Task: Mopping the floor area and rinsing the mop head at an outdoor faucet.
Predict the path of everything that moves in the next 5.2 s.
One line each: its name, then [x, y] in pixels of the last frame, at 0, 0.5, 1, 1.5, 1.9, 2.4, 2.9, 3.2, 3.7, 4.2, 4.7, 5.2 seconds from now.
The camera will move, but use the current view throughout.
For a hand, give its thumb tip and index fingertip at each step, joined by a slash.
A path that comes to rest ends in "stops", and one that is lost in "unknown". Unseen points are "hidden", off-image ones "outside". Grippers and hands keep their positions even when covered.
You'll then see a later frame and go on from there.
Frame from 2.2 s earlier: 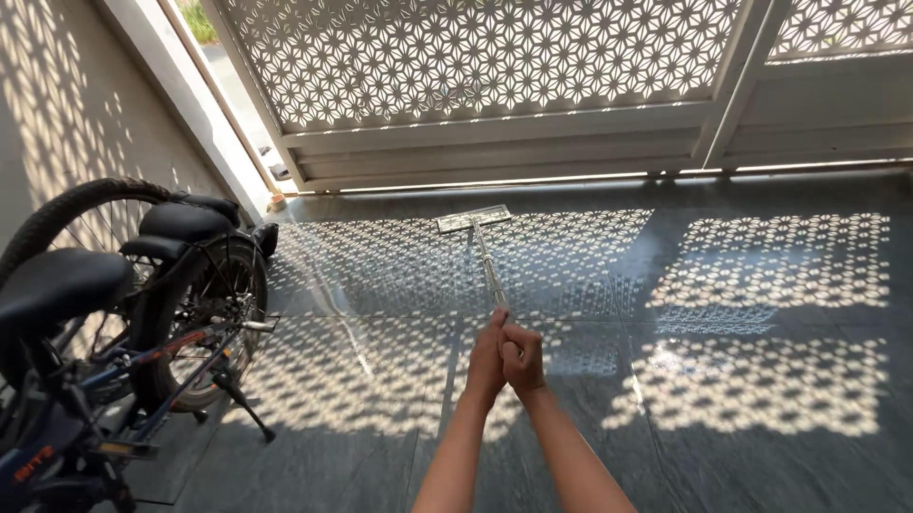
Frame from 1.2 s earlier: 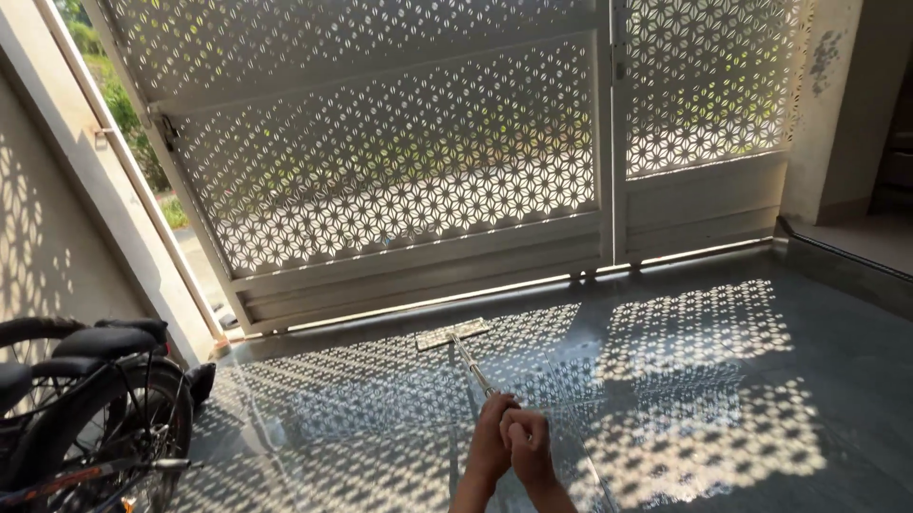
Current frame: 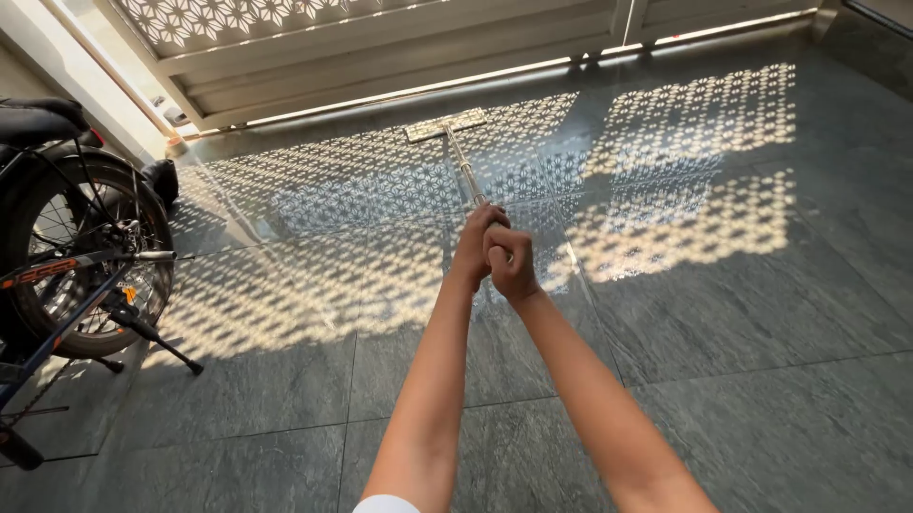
flat mop with telescopic metal handle: [465, 168] [481, 183] [474, 185] [464, 172] [423, 32] outside outside outside outside outside outside outside
left hand: [509, 236]/[506, 224] [565, 236]/[544, 246] [521, 268]/[508, 274] [517, 254]/[504, 259] [515, 133]/[498, 144] unknown
right hand: [499, 246]/[498, 255] [555, 273]/[561, 290] [492, 314]/[496, 318] [481, 296]/[487, 293] [476, 131]/[486, 140] unknown

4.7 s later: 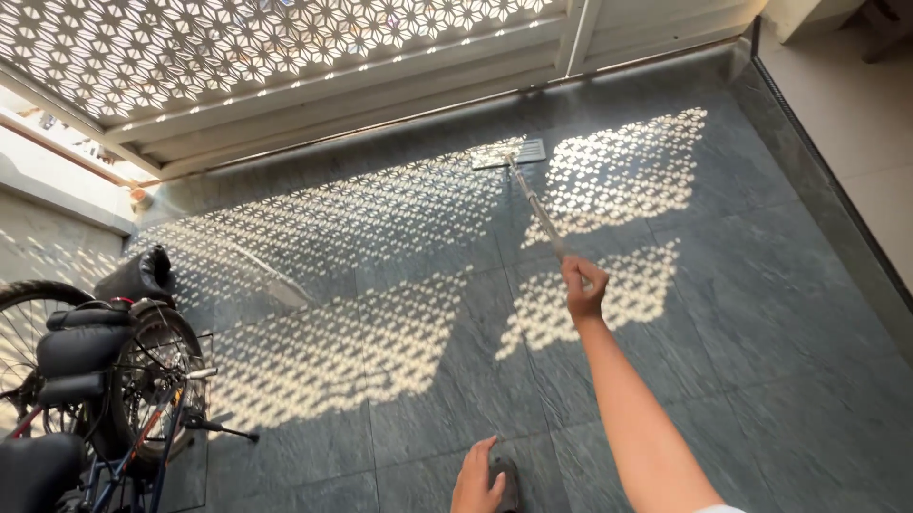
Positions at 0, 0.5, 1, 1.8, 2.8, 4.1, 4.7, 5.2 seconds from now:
flat mop with telescopic metal handle: [535, 204] [600, 317] outside [692, 244] [831, 407] outside outside outside
left hand: [503, 475]/[493, 435] [589, 479]/[577, 425] outside [594, 450]/[589, 412] outside/[745, 471] outside [683, 450]/[682, 399] outside
right hand: [573, 269]/[570, 279] [679, 455]/[676, 466] outside [709, 327]/[709, 331] outside outside [906, 338]/[901, 350] outside

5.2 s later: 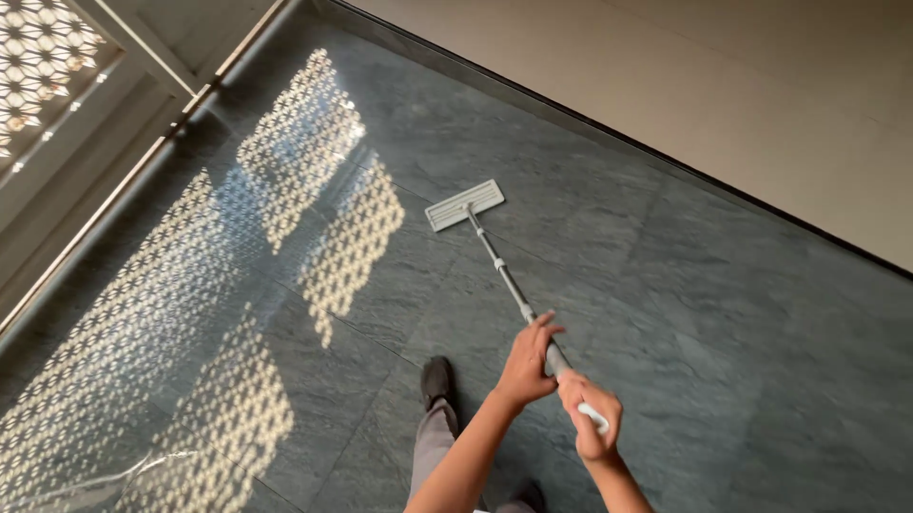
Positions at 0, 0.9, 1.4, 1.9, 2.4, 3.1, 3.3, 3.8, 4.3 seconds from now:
flat mop with telescopic metal handle: [501, 266] [441, 96] [544, 274] [605, 473] [329, 350] [589, 464] outside outside outside
left hand: [557, 368]/[552, 329] [423, 286]/[415, 255] [518, 368]/[525, 326] outside [398, 386]/[384, 383] outside outside outside outside
right hand: [577, 404]/[579, 408] [454, 169]/[459, 172] [589, 410]/[590, 418] outside [412, 471]/[415, 470] outside outside outside outside

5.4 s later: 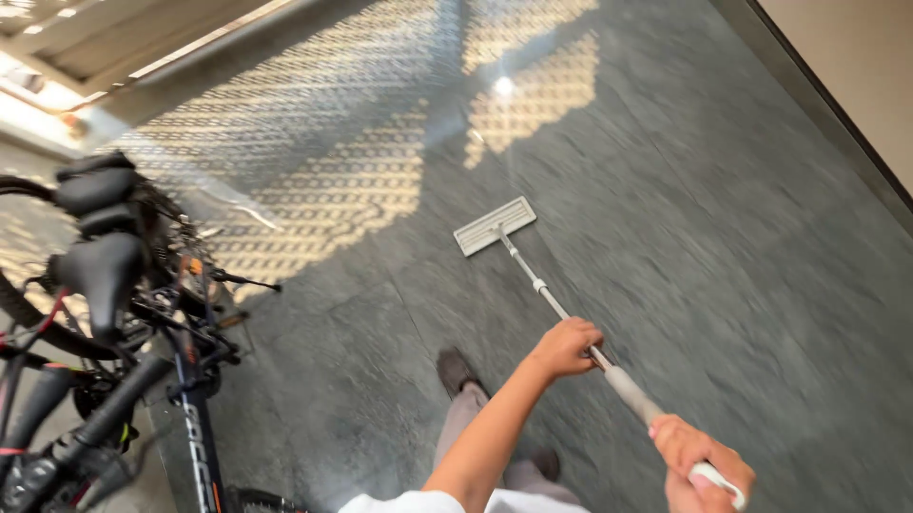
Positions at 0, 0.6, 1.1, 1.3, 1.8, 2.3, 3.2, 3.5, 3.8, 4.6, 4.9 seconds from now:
flat mop with telescopic metal handle: [541, 286] [455, 144] [582, 359] [559, 336] [399, 149] [423, 258] [324, 192] [246, 146] [295, 246] [207, 244] [137, 198]
left hand: [597, 367]/[595, 352] [465, 323]/[449, 297] [693, 405]/[674, 403] [673, 381]/[656, 378] [441, 338]/[417, 308] [480, 336]/[449, 302] [373, 324]/[349, 305] [345, 364]/[331, 354] [375, 325]/[366, 330] [345, 354]/[341, 352] [284, 381]/[286, 381]
right hand: [699, 472]/[687, 466] [504, 202]/[505, 209] [767, 506]/[758, 504] [750, 462]/[742, 466] [471, 183]/[467, 189] [502, 297]/[506, 309] [395, 211]/[397, 217] [305, 159]/[305, 168] [376, 281]/[384, 287] [287, 265]/[298, 266] [207, 213]/[213, 218]

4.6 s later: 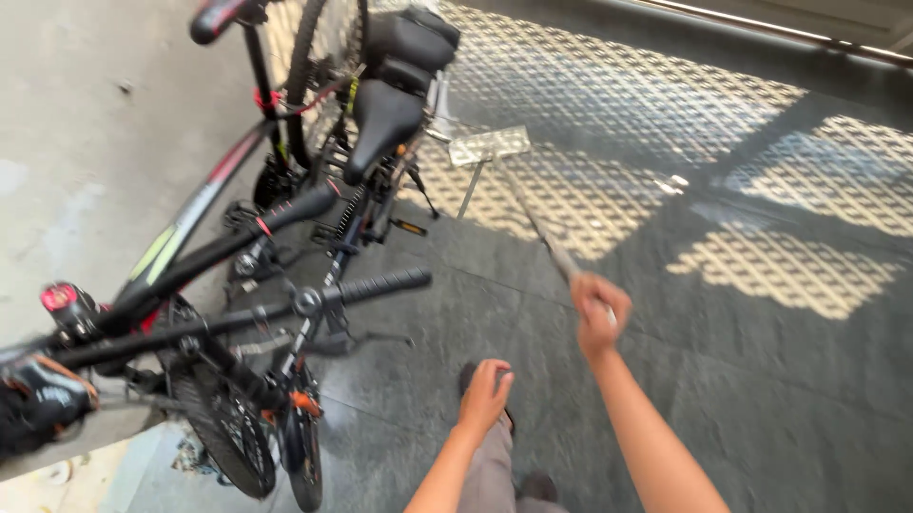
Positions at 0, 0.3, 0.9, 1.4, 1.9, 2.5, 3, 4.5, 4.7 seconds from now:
flat mop with telescopic metal handle: [536, 222] [497, 120] [549, 324] [465, 132] [503, 248] [573, 375] [437, 306] [364, 331] [376, 332]
left hand: [510, 376]/[506, 369] [442, 344]/[440, 342] [563, 430]/[562, 427] [466, 358]/[465, 354] [561, 315]/[559, 278] [668, 415]/[663, 414] [497, 312]/[494, 320] [398, 455]/[379, 429] [415, 488]/[398, 466]
right hand: [586, 305]/[589, 311] [530, 178]/[530, 186] [656, 492]/[658, 490] [506, 207]/[506, 217] [612, 385]/[616, 386] outside [583, 423]/[584, 408] [429, 407]/[426, 387] [447, 402]/[443, 382]

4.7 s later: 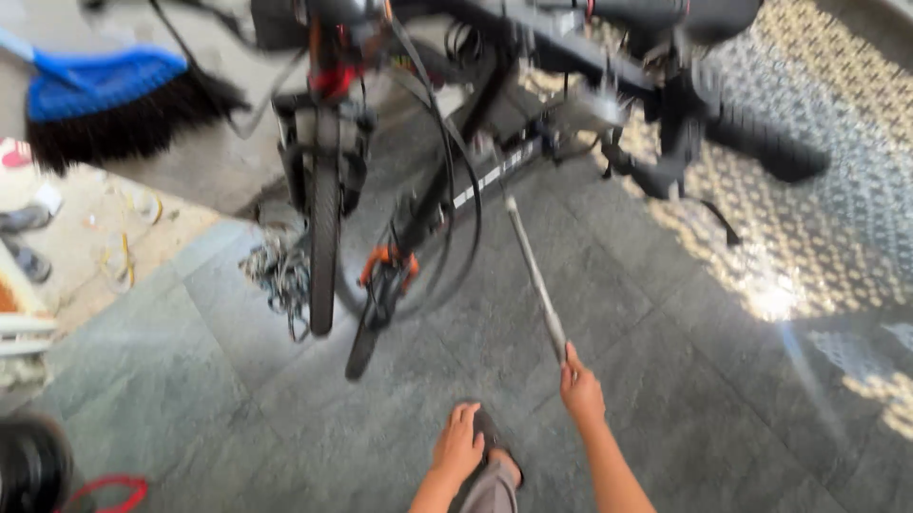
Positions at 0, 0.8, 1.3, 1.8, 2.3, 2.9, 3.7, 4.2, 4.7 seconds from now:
flat mop with telescopic metal handle: [525, 249] [538, 290] [503, 260] [531, 339] [478, 282] [511, 339] [478, 278] [510, 311] [614, 449]
left hand: [483, 430]/[476, 397] [565, 431]/[543, 393] [474, 394]/[467, 369] [553, 481]/[569, 448] [523, 399]/[524, 391] [579, 454]/[566, 442] [510, 340]/[513, 329] [587, 415]/[569, 396] outside
right hand: [562, 366]/[567, 342] [560, 484]/[568, 461] [495, 369]/[506, 351] outside [543, 480]/[546, 448] outside [569, 407]/[564, 380] [649, 498]/[640, 459] outside

